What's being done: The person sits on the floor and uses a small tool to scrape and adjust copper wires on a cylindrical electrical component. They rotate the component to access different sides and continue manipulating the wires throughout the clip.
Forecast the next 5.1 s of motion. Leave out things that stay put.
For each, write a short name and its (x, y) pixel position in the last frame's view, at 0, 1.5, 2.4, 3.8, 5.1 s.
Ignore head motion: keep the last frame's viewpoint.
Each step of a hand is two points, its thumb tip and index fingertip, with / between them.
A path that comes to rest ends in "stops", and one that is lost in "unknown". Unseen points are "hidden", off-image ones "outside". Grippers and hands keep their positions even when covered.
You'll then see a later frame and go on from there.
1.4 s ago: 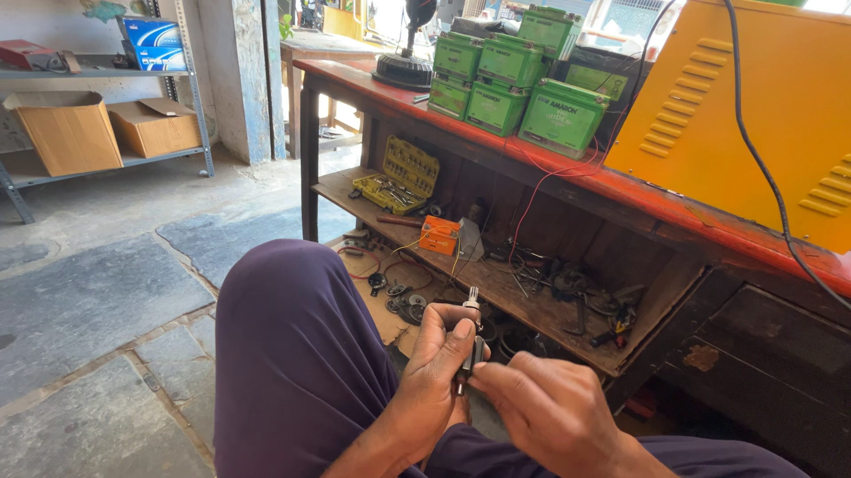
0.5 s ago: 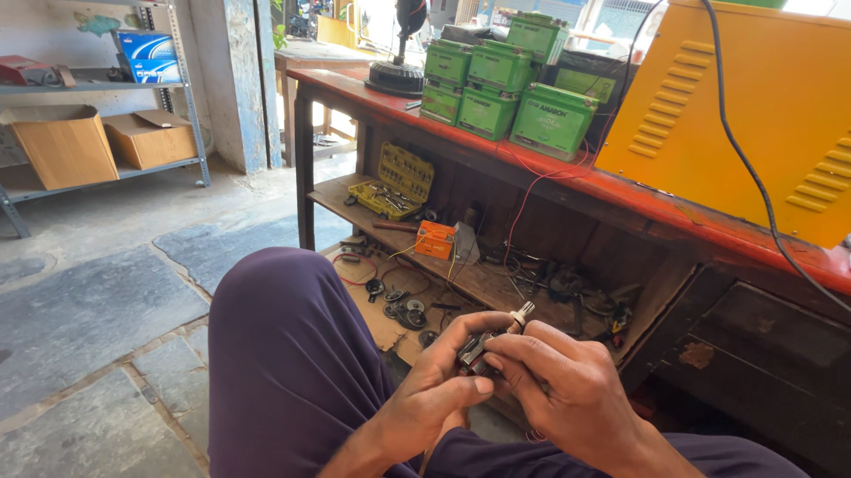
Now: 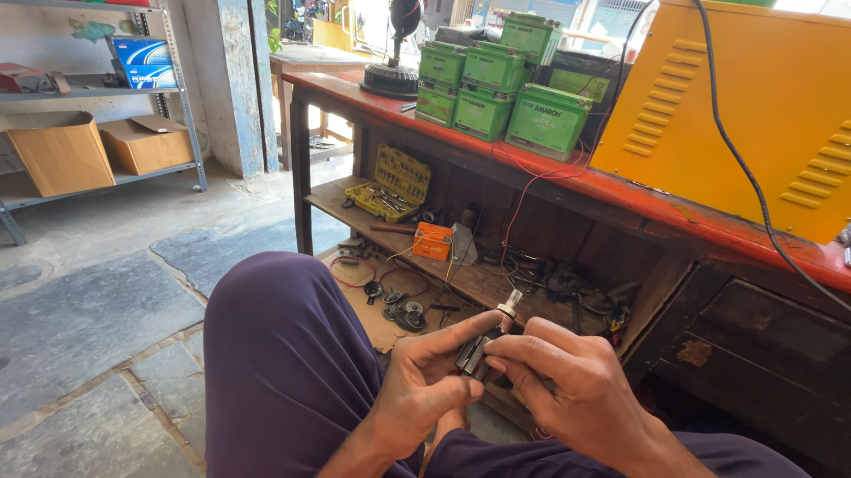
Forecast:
cylindrical motor armature: (481, 349) (484, 348) (485, 341) (452, 320) (458, 338)
coiled copper wire: hidden (538, 424) (524, 412) (532, 427) hidden
left hand: (474, 387)/(498, 316) (483, 375)/(489, 308) (470, 364)/(482, 304) (429, 318)/(448, 293) (452, 321)/(462, 304)
right hand: (495, 365)/(492, 349) (514, 350)/(515, 336) (519, 327)/(511, 319) (489, 370)/(486, 361) (490, 398)/(480, 378)

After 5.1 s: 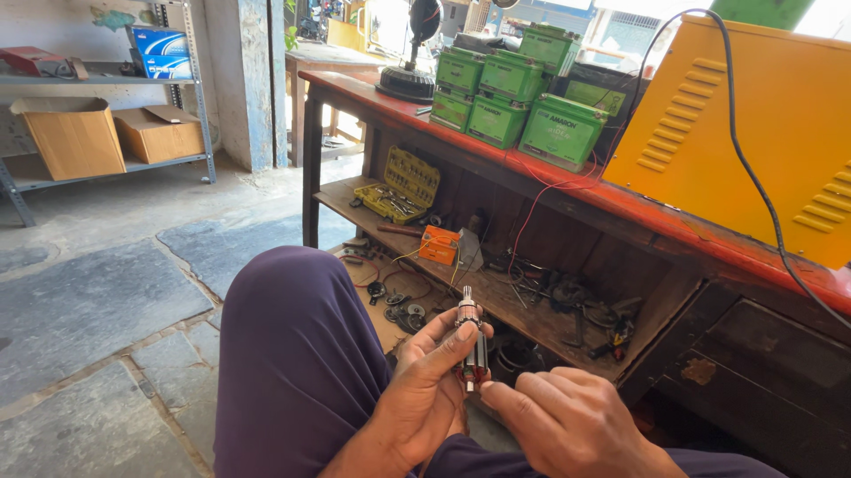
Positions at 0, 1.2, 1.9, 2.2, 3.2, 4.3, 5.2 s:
cylindrical motor armature: (471, 343) (484, 357) (490, 357) (493, 356) (501, 369) (496, 355) (467, 335)
coiled copper wire: hidden (535, 432) (544, 427) (543, 427) (550, 425) (543, 416) (524, 423)
left hand: (466, 325)/(475, 309) (486, 347)/(503, 323) (512, 397)/(479, 292) (504, 392)/(485, 298) (499, 412)/(511, 317) (471, 349)/(499, 306) (445, 327)/(471, 294)
right hand: (501, 404)/(493, 384) (507, 366)/(511, 351) (512, 365)/(513, 353) (514, 363)/(515, 350) (528, 356)/(525, 348) (534, 355)/(533, 341) (500, 366)/(490, 349)

